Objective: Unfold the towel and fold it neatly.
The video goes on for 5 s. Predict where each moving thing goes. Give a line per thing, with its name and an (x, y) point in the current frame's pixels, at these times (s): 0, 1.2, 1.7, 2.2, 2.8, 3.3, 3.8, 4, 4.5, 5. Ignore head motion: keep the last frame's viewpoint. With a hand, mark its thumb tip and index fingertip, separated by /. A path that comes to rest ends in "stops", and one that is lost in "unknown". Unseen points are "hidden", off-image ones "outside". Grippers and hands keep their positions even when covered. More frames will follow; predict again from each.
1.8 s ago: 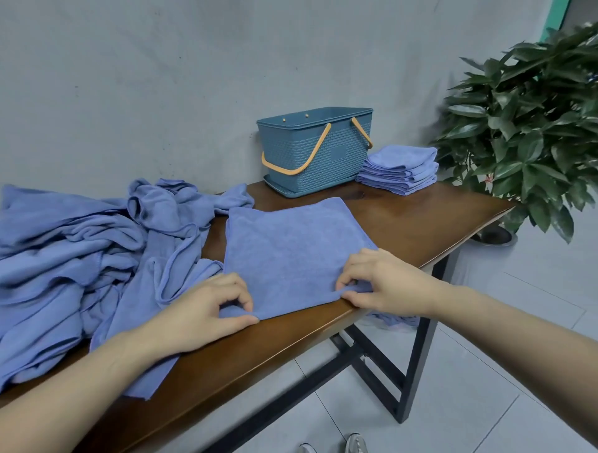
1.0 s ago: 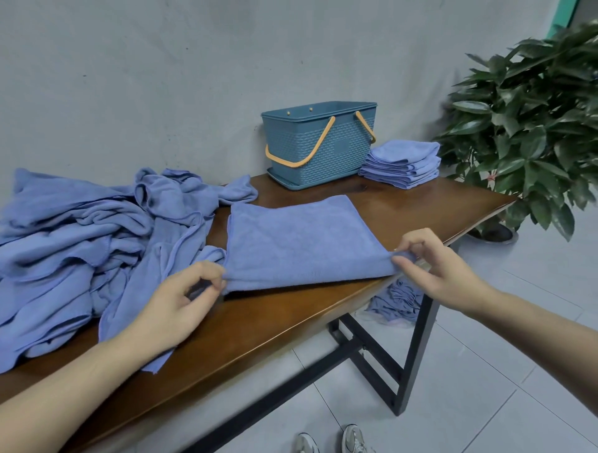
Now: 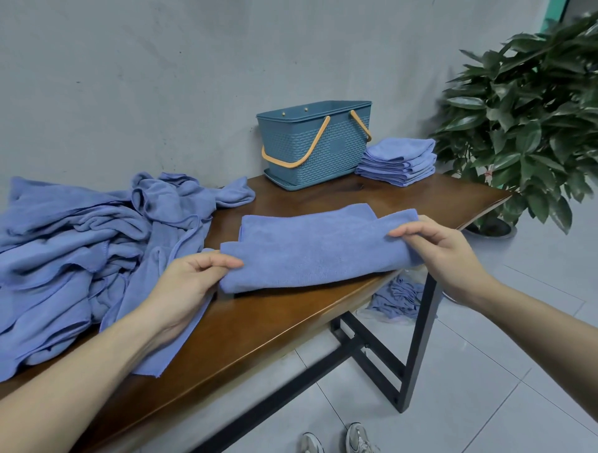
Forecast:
blue towel: (313, 249) (306, 233) (301, 229) (290, 232) (243, 225) (252, 236) (267, 233) (269, 231) (300, 220) (338, 196)
left hand: (228, 266)/(244, 266) (251, 240)/(257, 221) (266, 254)/(276, 255) (261, 248)/(270, 243) (233, 221)/(232, 204) (237, 246)/(252, 235) (256, 237)/(246, 219) (263, 237)/(256, 223) (282, 229)/(278, 208) (321, 201)/(322, 171)
right hand: (401, 234)/(387, 237) (361, 213)/(354, 199) (381, 228)/(370, 223) (348, 221)/(337, 212) (243, 266)/(230, 259) (288, 256)/(276, 244) (310, 220)/(304, 214) (303, 222)/(308, 215) (326, 227)/(323, 204) (353, 198)/(361, 187)

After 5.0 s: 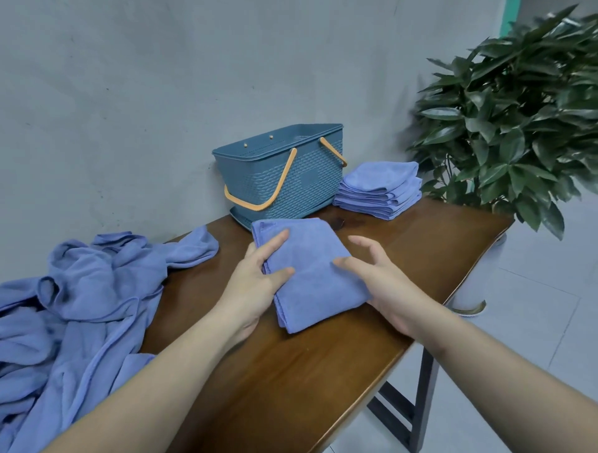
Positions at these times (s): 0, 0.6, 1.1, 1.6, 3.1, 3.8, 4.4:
blue towel: (311, 271) (338, 215) (331, 210) (337, 208) (335, 216) stops
blue towel: (93, 360) (93, 360) (93, 360) (93, 360) (137, 387) (144, 399) (158, 425)
left hand: (293, 265)/(289, 229) (325, 224)/(311, 203) (329, 221)/(311, 205) (320, 222)/(315, 215) (85, 351)/(90, 328) (119, 355)/(156, 332) (140, 385)/(142, 319)
right hand: (333, 260)/(341, 239) (360, 205)/(355, 192) (337, 225)/(333, 216) (328, 236)/(326, 222) (159, 333)/(121, 318) (167, 335)/(168, 293) (212, 331)/(189, 328)

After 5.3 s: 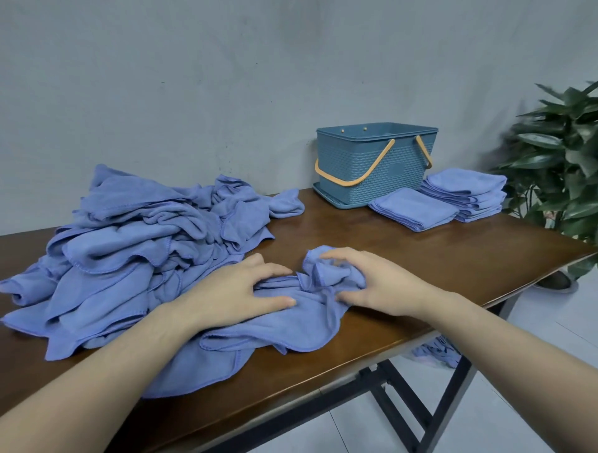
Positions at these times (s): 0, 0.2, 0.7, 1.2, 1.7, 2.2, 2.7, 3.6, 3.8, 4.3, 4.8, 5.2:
blue towel: (280, 322) (287, 317) (297, 301) (320, 308) (324, 304) (309, 312) (320, 299) (315, 293) (299, 291) (267, 306) (315, 291) (322, 295)
left hand: (292, 297)/(293, 271) (290, 296)/(288, 270) (342, 266)/(340, 226) (358, 240)/(346, 241) (334, 270)/(338, 236) (290, 223)/(286, 233) (301, 229)/(309, 225) (317, 230)/(316, 231) (307, 238)/(306, 241) (247, 322)/(253, 280) (286, 314)/(286, 308) (279, 296)/(284, 266)
right hand: (336, 295)/(321, 261) (362, 287)/(345, 275) (369, 254)/(375, 245) (366, 261)/(367, 220) (385, 233)/(379, 231) (391, 239)/(399, 243) (398, 208)/(396, 202) (368, 225)/(359, 220) (342, 234)/(331, 227) (286, 320)/(272, 310) (358, 291)/(333, 289) (401, 291)/(371, 283)

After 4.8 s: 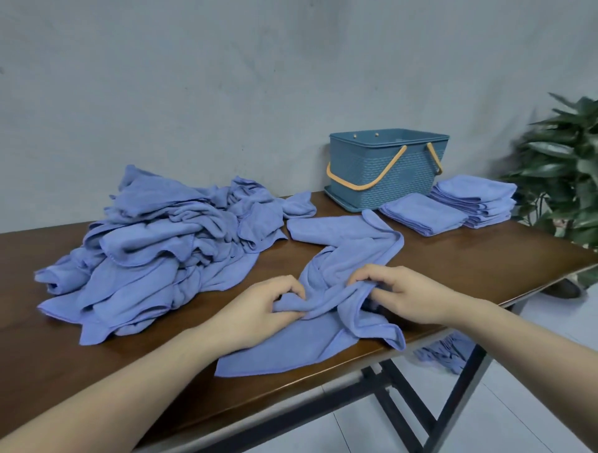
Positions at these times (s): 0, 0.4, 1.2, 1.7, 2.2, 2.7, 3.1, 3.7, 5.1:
blue towel: (329, 290) (337, 294) (349, 296) (351, 298) (350, 307) (365, 319) (377, 316) (370, 267) (348, 271)
left hand: (302, 310)/(302, 304) (296, 293)/(300, 265) (301, 331)/(299, 335) (316, 264)/(317, 276) (323, 312)/(309, 285) (306, 299)/(304, 277) (310, 279)/(318, 271) (294, 206)/(295, 212) (292, 211)/(287, 215)
right hand: (371, 291)/(348, 288) (412, 293)/(384, 284) (414, 328)/(399, 314) (378, 415)/(355, 344) (400, 313)/(390, 330) (450, 297)/(453, 282) (461, 287)/(431, 283) (407, 212)/(414, 200) (378, 215)/(381, 219)

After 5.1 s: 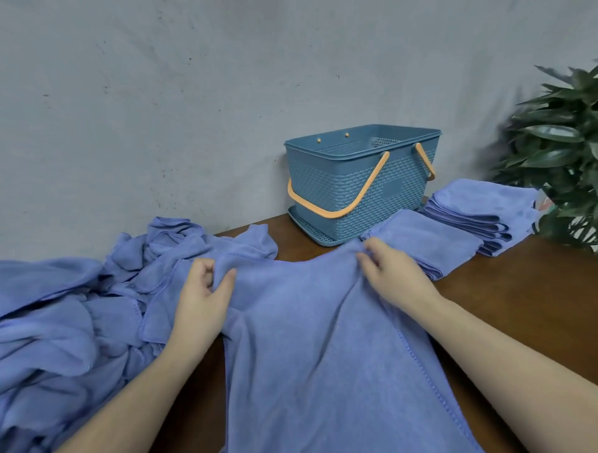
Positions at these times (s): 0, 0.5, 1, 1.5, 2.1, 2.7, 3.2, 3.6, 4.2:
blue towel: (327, 355) (333, 351) (338, 362) (333, 398) (330, 399) (336, 407) (334, 433) outside outside
left hand: (233, 270)/(224, 279) (242, 275)/(251, 267) (266, 341)/(253, 326) outside/(246, 442) (239, 437)/outside (184, 439)/(200, 440) outside outside outside
right hand: (361, 256)/(365, 260) (378, 257)/(372, 239) (396, 300)/(390, 277) outside/(450, 450) outside outside outside outside outside

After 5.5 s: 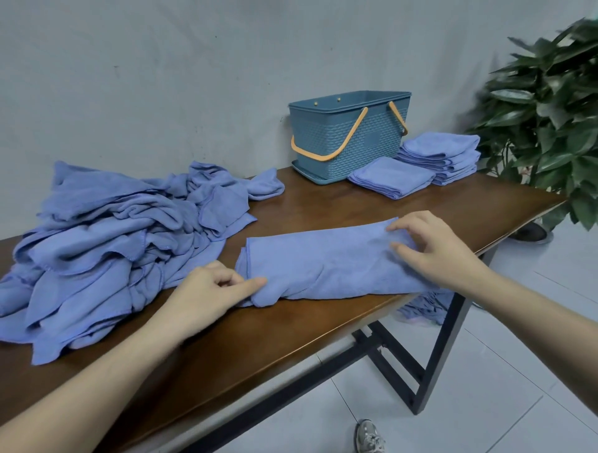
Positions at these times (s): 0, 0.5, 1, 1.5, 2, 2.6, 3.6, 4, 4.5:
blue towel: (329, 264) (325, 264) (325, 268) (331, 268) (326, 267) (338, 268) (273, 260) (283, 271) (296, 274)
left hand: (263, 281)/(248, 300) (241, 264)/(233, 257) (233, 296)/(258, 296) (267, 317)/(279, 270) (262, 242)/(258, 237) (291, 253)/(294, 256) (255, 263)/(262, 237) (250, 257)/(259, 232) (265, 252)/(255, 230)
right hand: (392, 248)/(385, 236) (400, 285)/(377, 279) (420, 296)/(388, 281) (432, 286)/(411, 279) (431, 290)/(413, 275) (448, 268)/(423, 257) (266, 296)/(230, 266) (331, 290)/(307, 283) (349, 274)/(338, 282)

